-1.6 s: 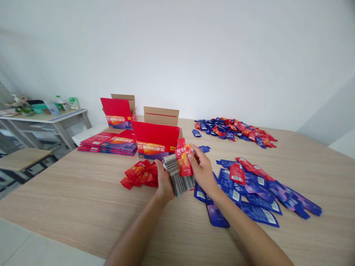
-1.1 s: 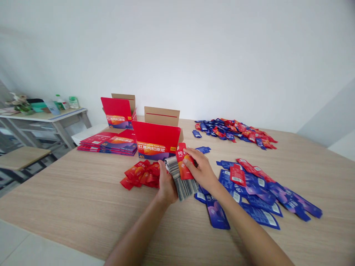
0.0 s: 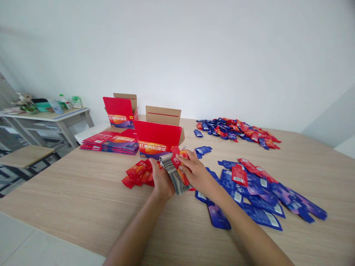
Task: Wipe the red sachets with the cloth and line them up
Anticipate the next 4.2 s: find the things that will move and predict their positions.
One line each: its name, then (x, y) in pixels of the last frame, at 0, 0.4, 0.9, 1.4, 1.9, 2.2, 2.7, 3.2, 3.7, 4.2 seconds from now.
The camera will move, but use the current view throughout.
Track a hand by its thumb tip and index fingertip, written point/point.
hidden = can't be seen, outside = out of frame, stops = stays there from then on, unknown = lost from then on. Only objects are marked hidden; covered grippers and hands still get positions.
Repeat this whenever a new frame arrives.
left hand: (153, 159)/(180, 152) (170, 156)/(182, 157) (175, 160)/(185, 160) (175, 159)/(184, 161) (169, 157)/(181, 157) (168, 157)/(183, 157) (160, 156)/(178, 153) (160, 156)/(178, 152) (167, 155)/(185, 154) (164, 155)/(184, 154)
right hand: (181, 165)/(173, 156) (180, 168)/(171, 162) (182, 163)/(176, 156) (180, 164)/(180, 149) (179, 165)/(179, 150) (179, 165)/(179, 151) (179, 166)/(173, 155) (182, 163)/(176, 153) (185, 167)/(176, 157) (185, 167)/(176, 158)

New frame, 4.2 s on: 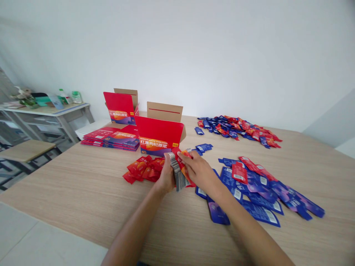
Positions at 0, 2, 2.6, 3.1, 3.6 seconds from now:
right hand: (186, 163)/(177, 155) (180, 166)/(175, 155) (193, 154)/(188, 151) (203, 146)/(199, 151) (178, 170)/(169, 156)

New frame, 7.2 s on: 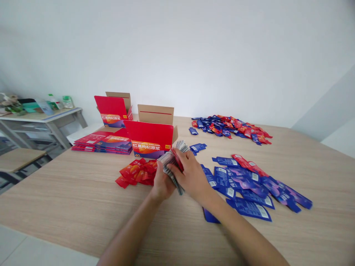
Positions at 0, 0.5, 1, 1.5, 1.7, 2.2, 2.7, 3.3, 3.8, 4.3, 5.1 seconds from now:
left hand: (158, 158)/(176, 154) (149, 157)/(171, 150) (140, 157)/(162, 146) (143, 157)/(168, 150) (148, 158)/(174, 153) (142, 158)/(167, 148) (147, 155)/(168, 149) (161, 157)/(181, 157) (170, 160)/(187, 164) (187, 169)/(190, 165) (194, 173)/(192, 168)
right hand: (172, 164)/(172, 149) (158, 191)/(160, 157) (163, 184)/(158, 160) (170, 193)/(160, 171) (171, 192)/(158, 166) (174, 192)/(158, 170) (163, 186)/(158, 168) (175, 167)/(169, 157) (180, 163)/(183, 162) (185, 153)/(188, 147) (193, 166)/(197, 168)

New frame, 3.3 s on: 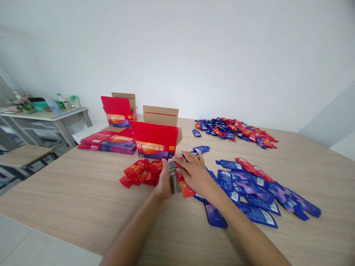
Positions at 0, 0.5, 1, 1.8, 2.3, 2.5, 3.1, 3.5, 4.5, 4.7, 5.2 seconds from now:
left hand: (165, 157)/(185, 159) (174, 161)/(192, 165) (192, 171)/(194, 166) (199, 175)/(196, 170) (196, 182)/(194, 178) (193, 180)/(197, 178) (168, 176)/(187, 169) (153, 171)/(182, 164) (171, 174)/(200, 175) (174, 176)/(204, 177) (160, 171)/(190, 168)
right hand: (179, 168)/(173, 157) (185, 164)/(187, 164) (189, 154)/(192, 149) (197, 167)/(201, 170) (203, 168)/(209, 173) (210, 166)/(213, 170) (183, 190)/(179, 171) (181, 191)/(176, 176) (191, 177)/(194, 169) (200, 173)/(201, 165) (194, 177)/(194, 169)

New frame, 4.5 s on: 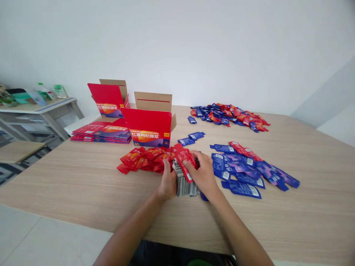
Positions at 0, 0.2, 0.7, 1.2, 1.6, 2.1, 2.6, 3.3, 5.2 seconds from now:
left hand: (166, 159)/(193, 158) (169, 161)/(196, 160) (154, 157)/(184, 153) (161, 158)/(188, 156) (171, 159)/(197, 161) (171, 158)/(192, 157) (161, 155)/(184, 153) (128, 151)/(149, 139) (161, 152)/(182, 152)
right hand: (184, 160)/(187, 153) (193, 156)/(194, 149) (188, 160)/(188, 153) (190, 159)/(189, 154) (197, 155)/(198, 151) (200, 153)/(210, 145) (190, 157)/(197, 148) (194, 153)/(192, 152) unknown

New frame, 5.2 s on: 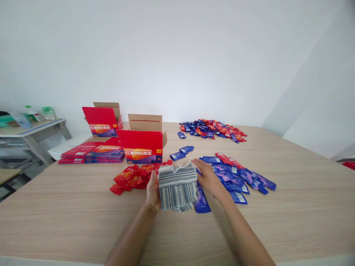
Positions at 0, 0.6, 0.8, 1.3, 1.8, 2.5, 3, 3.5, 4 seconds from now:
left hand: (155, 169)/(175, 168) (160, 170)/(185, 175) (161, 170)/(188, 175) (161, 171)/(185, 177) (181, 185)/(186, 183) (175, 177)/(178, 172) (145, 171)/(172, 166) (150, 170)/(175, 167) (160, 173)/(184, 172)

